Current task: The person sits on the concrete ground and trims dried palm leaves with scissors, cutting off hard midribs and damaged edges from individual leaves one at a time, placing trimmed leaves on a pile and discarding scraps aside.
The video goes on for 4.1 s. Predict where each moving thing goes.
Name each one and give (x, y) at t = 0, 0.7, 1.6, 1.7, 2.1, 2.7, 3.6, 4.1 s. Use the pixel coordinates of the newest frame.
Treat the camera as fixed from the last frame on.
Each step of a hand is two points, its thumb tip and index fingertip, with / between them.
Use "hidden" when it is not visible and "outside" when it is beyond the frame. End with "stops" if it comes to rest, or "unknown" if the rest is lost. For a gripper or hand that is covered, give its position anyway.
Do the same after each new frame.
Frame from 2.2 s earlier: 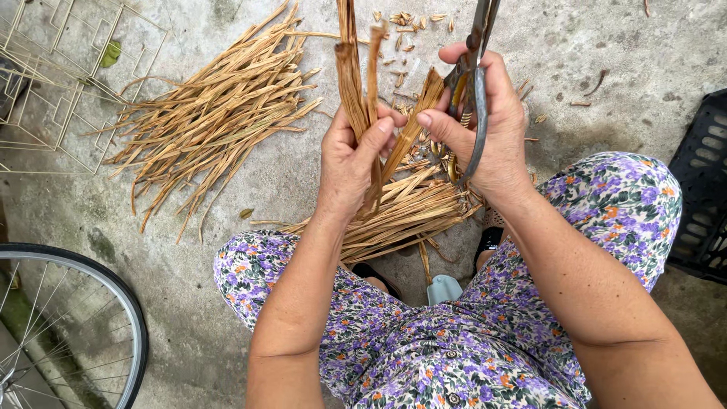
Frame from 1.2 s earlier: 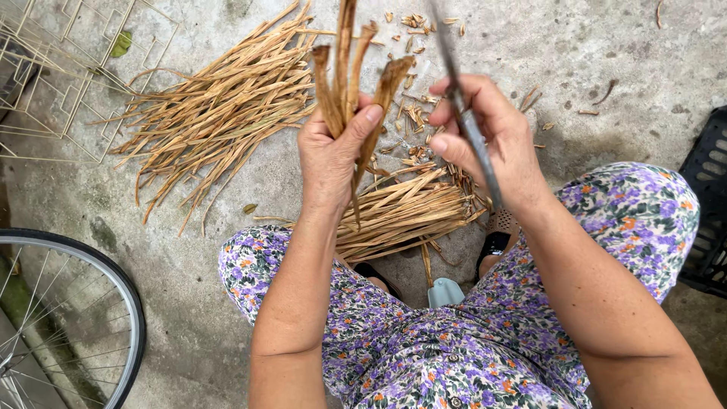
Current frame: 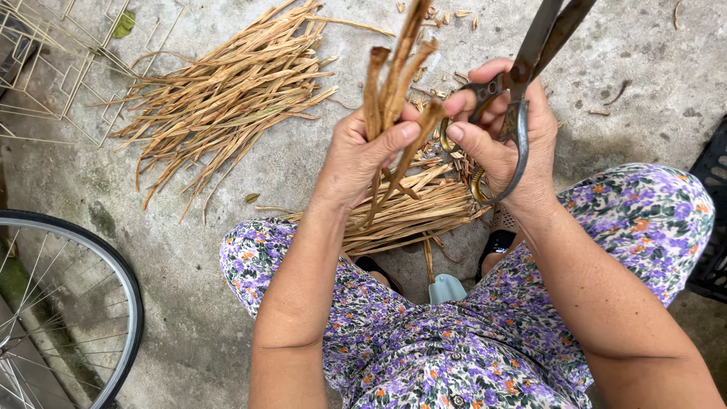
large metal scissors: (517, 85) (507, 94) (500, 101) (499, 103) (495, 107) (488, 111) (493, 110) (418, 129)
bunch of dried palm leaves: (384, 127) (401, 131) (391, 130) (388, 129) (394, 137) (389, 134) (394, 138) (350, 118)
left hand: (413, 128)/(412, 119) (428, 143)/(424, 124) (419, 135)/(413, 123) (419, 137)/(414, 126) (419, 145)/(415, 131) (418, 141)/(415, 130) (423, 138)/(417, 127) (368, 105)/(366, 93)
right hand: (448, 126)/(478, 82) (442, 128)/(475, 84) (440, 133)/(462, 93) (438, 131)/(465, 90) (444, 128)/(470, 94) (438, 134)/(459, 100) (443, 131)/(464, 99) (391, 171)/(421, 118)

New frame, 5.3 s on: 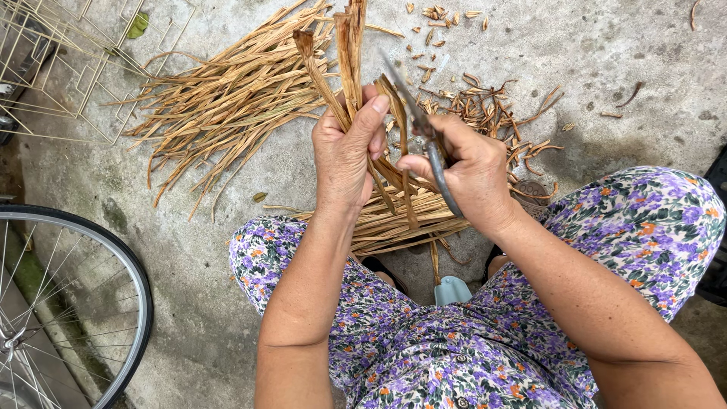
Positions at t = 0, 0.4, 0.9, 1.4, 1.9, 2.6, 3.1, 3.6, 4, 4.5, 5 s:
large metal scissors: (426, 128) (468, 103) (487, 97) (503, 89) (516, 82) (464, 123) (477, 102) (503, 77) (519, 73) (483, 101) (439, 118)
bunch of dried palm leaves: (358, 119) (389, 125) (395, 128) (436, 130) (402, 135) (345, 122) (351, 120) (423, 130) (410, 135) (362, 126) (369, 123)
left hand: (380, 103)/(378, 96) (408, 118)/(412, 100) (415, 119)/(416, 109) (457, 154)/(447, 127) (429, 146)/(429, 134) (383, 125)/(384, 112) (383, 115)/(388, 109) (453, 149)/(435, 121) (431, 140)/(443, 132) (403, 122)/(393, 110) (405, 107)/(387, 82)
right hand: (404, 167)/(425, 130) (420, 143)/(446, 108) (443, 113)/(468, 81) (450, 113)/(481, 83) (457, 122)/(480, 79) (448, 169)/(450, 123) (454, 138)/(459, 121) (443, 114)/(471, 80) (464, 119)/(480, 79) (448, 139)/(461, 97) (411, 161)/(440, 112)

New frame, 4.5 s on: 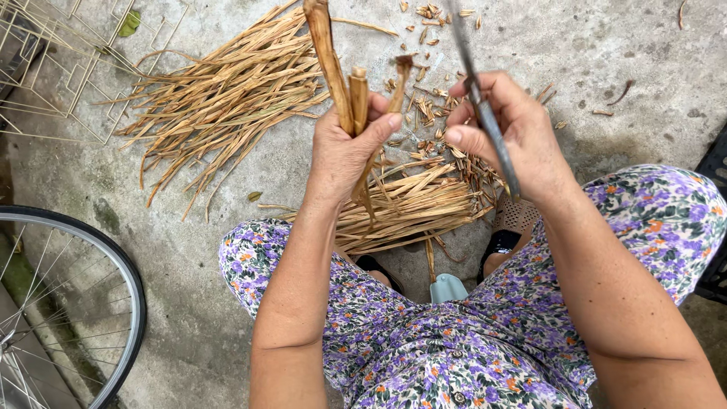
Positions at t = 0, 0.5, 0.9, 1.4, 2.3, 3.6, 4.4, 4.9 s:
large metal scissors: (477, 97) (434, 115) (429, 120) (471, 94) (504, 66) (432, 108) (475, 85) (530, 65)
bunch of dried palm leaves: (357, 123) (364, 120) (371, 122) (381, 118) (431, 124) (376, 131) (376, 127) (244, 119)
left hand: (398, 119)/(387, 107) (400, 103)/(382, 78) (407, 105)/(389, 79) (407, 109)/(412, 94) (444, 136)/(446, 126) (390, 99)/(387, 88) (381, 94)/(389, 88) (179, 81)/(200, 86)
right hand: (443, 135)/(456, 93) (406, 158)/(434, 109) (403, 155)/(428, 121) (430, 117)/(450, 83) (450, 99)/(482, 59) (403, 159)/(435, 96) (443, 104)/(450, 94) (494, 74)/(497, 78)

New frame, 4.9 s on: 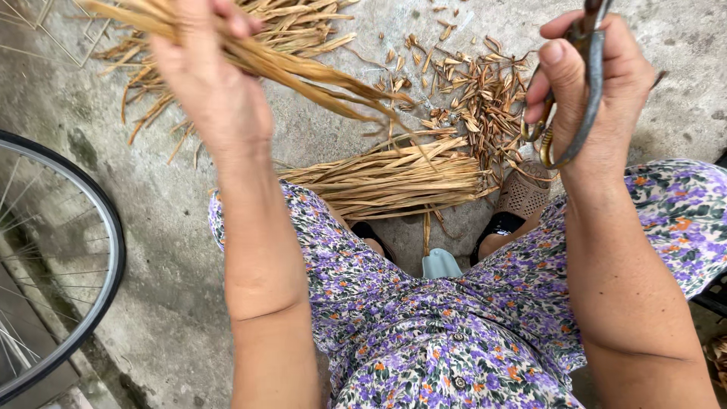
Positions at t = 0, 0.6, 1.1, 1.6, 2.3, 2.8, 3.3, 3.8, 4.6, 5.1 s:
large metal scissors: (591, 34) (633, 73) (614, 150) (612, 135) (628, 16) (585, 24) (543, 51) (556, 52) (521, 52) (456, 85)
bunch of dried palm leaves: hidden hidden (396, 174) (385, 165) (381, 61) (470, 92) (462, 91) (449, 98) (419, 94) (403, 86)
left hand: outside/(200, 5) (216, 34)/(197, 26) (403, 172)/(407, 158) (399, 165)/(394, 154) (395, 66)/(382, 67) (466, 102)/(481, 96) (469, 108)/(462, 84) (449, 96)/(456, 71) (438, 90)/(435, 78) (422, 76)/(416, 69)
right hand: (547, 40)/(546, 46) (593, 78)/(589, 86) (624, 114)/(580, 146) (615, 112)/(579, 125) (589, 32)/(579, 34) (510, 77)/(553, 17) (474, 96)/(512, 45) (480, 100)/(514, 43) (468, 102)/(512, 29) (433, 150)/(465, 74)

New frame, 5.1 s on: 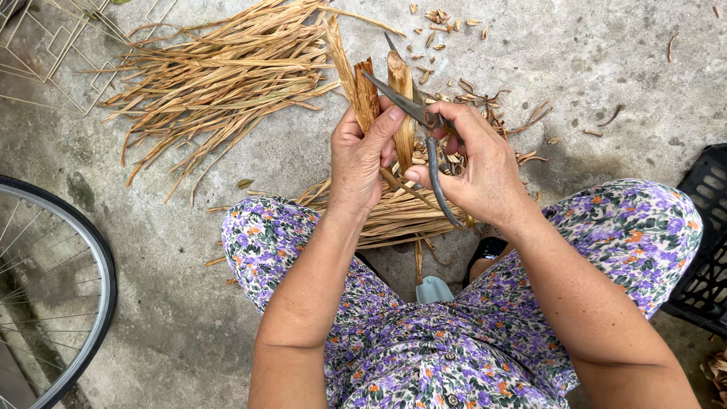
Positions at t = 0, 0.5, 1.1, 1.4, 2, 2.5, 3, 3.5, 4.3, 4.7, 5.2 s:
large metal scissors: (427, 120) (423, 123) (461, 98) (476, 99) (483, 90) (476, 91) (428, 116) (430, 119) (484, 94) (503, 84) (468, 105)
bunch of dried palm leaves: (379, 123) (378, 122) (402, 125) (402, 122) (430, 132) (396, 133) (384, 125) (383, 126) (437, 136) (420, 158) (397, 140)
left hand: (396, 113)/(391, 108) (393, 110)/(387, 108) (420, 123)/(427, 113) (418, 116)/(423, 108) (440, 139)/(437, 103) (420, 126)/(416, 111) (405, 113)/(394, 93) (402, 113)/(394, 91) (453, 149)/(441, 122) (412, 112)/(423, 122) (420, 124)/(416, 113)
right hand: (410, 179)/(434, 110) (407, 176)/(436, 118) (429, 142)/(446, 99) (438, 129)/(467, 84) (447, 123)/(472, 83) (432, 132)/(469, 81) (401, 165)/(437, 106) (413, 157)/(432, 122) (441, 128)/(465, 90) (457, 130)/(475, 88) (434, 139)/(451, 98)

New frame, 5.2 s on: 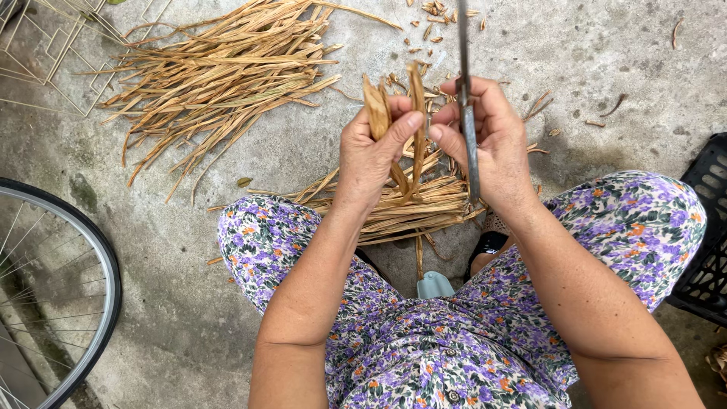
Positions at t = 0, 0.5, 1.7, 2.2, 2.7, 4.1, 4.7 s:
large metal scissors: (466, 97) (427, 120) (495, 76) (518, 85) (541, 122) (513, 98) (501, 73)
bunch of dried palm leaves: (394, 134) (380, 129) (213, 99) hidden hidden hidden hidden
bunch of dried palm leaves: hidden hidden hidden hidden hidden (377, 126) (422, 133)
left hand: (417, 117)/(413, 106) (400, 109)/(397, 101) (195, 75)/(205, 76) unknown
right hand: (431, 132)/(448, 89) (401, 164)/(426, 111) (465, 98)/(471, 90) (485, 103)/(492, 102) (509, 114)/(512, 117) (482, 105)/(490, 96) (447, 114)/(475, 76)

